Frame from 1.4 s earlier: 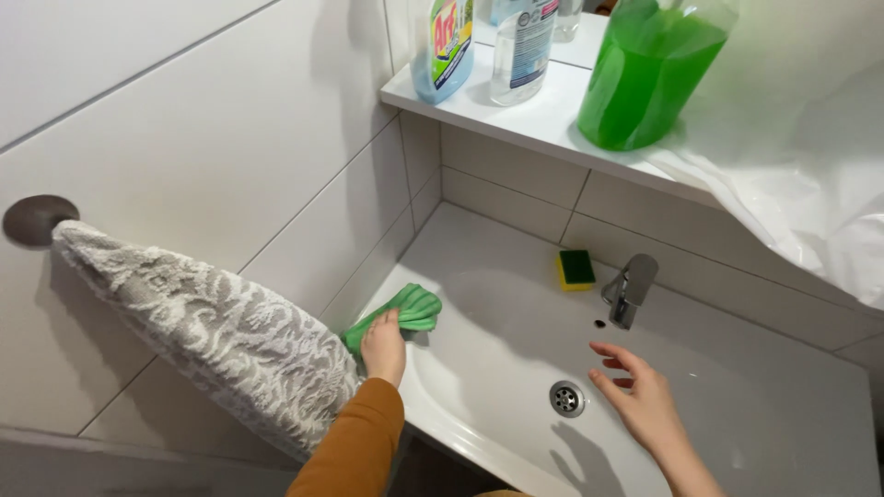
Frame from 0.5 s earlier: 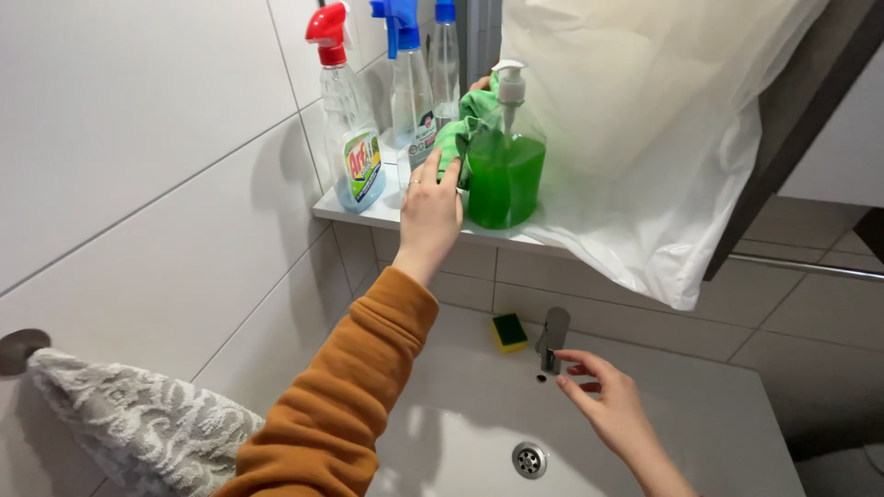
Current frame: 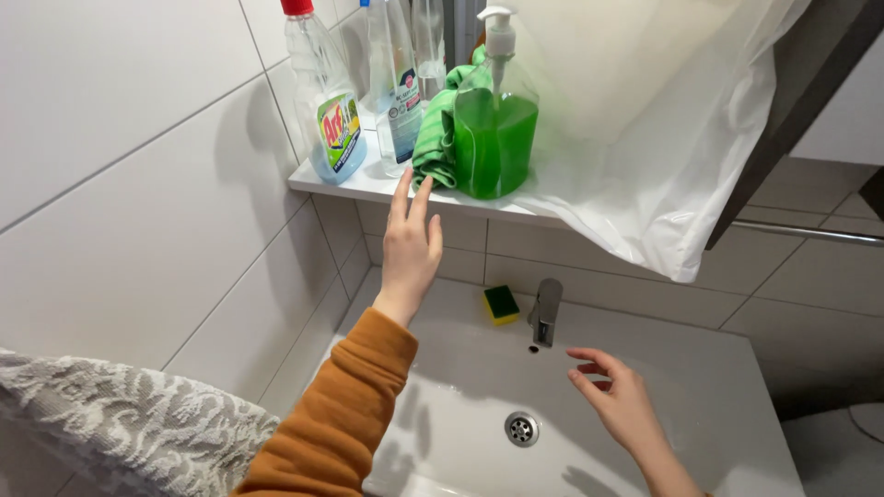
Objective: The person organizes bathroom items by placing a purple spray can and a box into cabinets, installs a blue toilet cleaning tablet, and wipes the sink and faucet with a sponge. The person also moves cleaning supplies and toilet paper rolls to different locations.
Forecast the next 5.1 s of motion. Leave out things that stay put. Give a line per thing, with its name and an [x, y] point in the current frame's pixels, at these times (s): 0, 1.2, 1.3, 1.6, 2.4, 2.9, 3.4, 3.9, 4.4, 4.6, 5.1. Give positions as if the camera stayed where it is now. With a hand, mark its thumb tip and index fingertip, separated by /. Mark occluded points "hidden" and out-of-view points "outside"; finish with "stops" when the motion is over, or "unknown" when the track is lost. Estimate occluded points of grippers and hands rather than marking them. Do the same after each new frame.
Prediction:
yellow and green sponge: [500, 304] [493, 319] [508, 347] [560, 402] [539, 368] [543, 384] [680, 439] [698, 453] [543, 383] [528, 377] [481, 361]
left hand: [433, 217]/[430, 178] [494, 332]/[484, 311] [509, 365]/[498, 337] [565, 434]/[547, 382] [545, 324]/[556, 291] [538, 336]/[549, 308] [539, 343]/[545, 308] [538, 340]/[526, 305] [496, 365]/[498, 367] [535, 378]/[509, 370] [483, 366]/[461, 363]
right hand: [572, 372]/[565, 357] [586, 434]/[574, 430] [592, 417]/[579, 411] [584, 389]/[548, 396] [553, 348]/[534, 351] [536, 363]/[538, 360] [654, 418]/[671, 418] [675, 420]/[690, 435] [552, 359]/[538, 371] [538, 357]/[520, 361] [535, 365]/[530, 361]

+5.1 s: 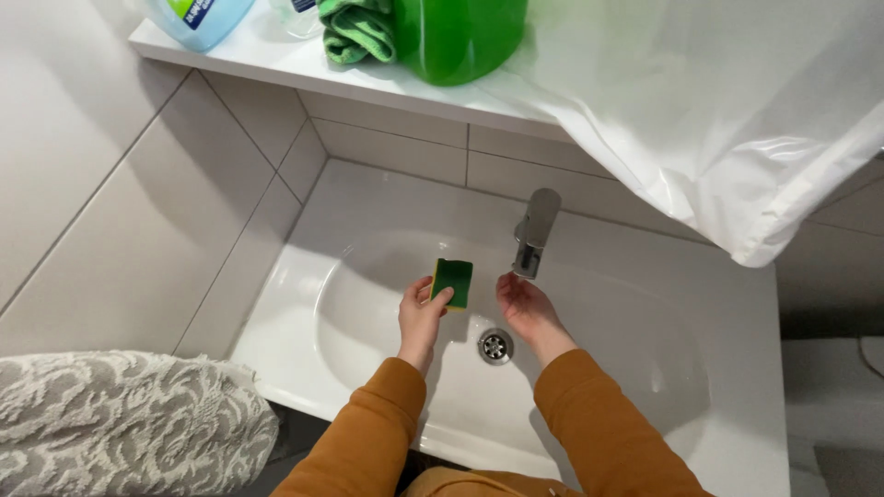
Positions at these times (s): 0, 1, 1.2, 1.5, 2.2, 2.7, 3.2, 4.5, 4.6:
yellow and green sponge: [452, 283] [514, 292] [532, 305] [615, 450] [497, 298] [515, 302] [629, 238] [497, 279] [474, 270]
left hand: [453, 290]/[430, 281] [517, 274]/[516, 266] [547, 302]/[547, 287] [634, 477]/[598, 458] [508, 272]/[497, 280] [519, 300]/[487, 275] [512, 312]/[517, 302] [417, 279]/[423, 296] [406, 287]/[411, 299]
right hand: [519, 277]/[513, 273] [662, 380]/[637, 367] [674, 390]/[647, 377] [707, 403]/[675, 389] [575, 324]/[559, 321] [510, 283]/[508, 273] [622, 229]/[629, 226] [514, 253]/[494, 270] [488, 237]/[471, 258]

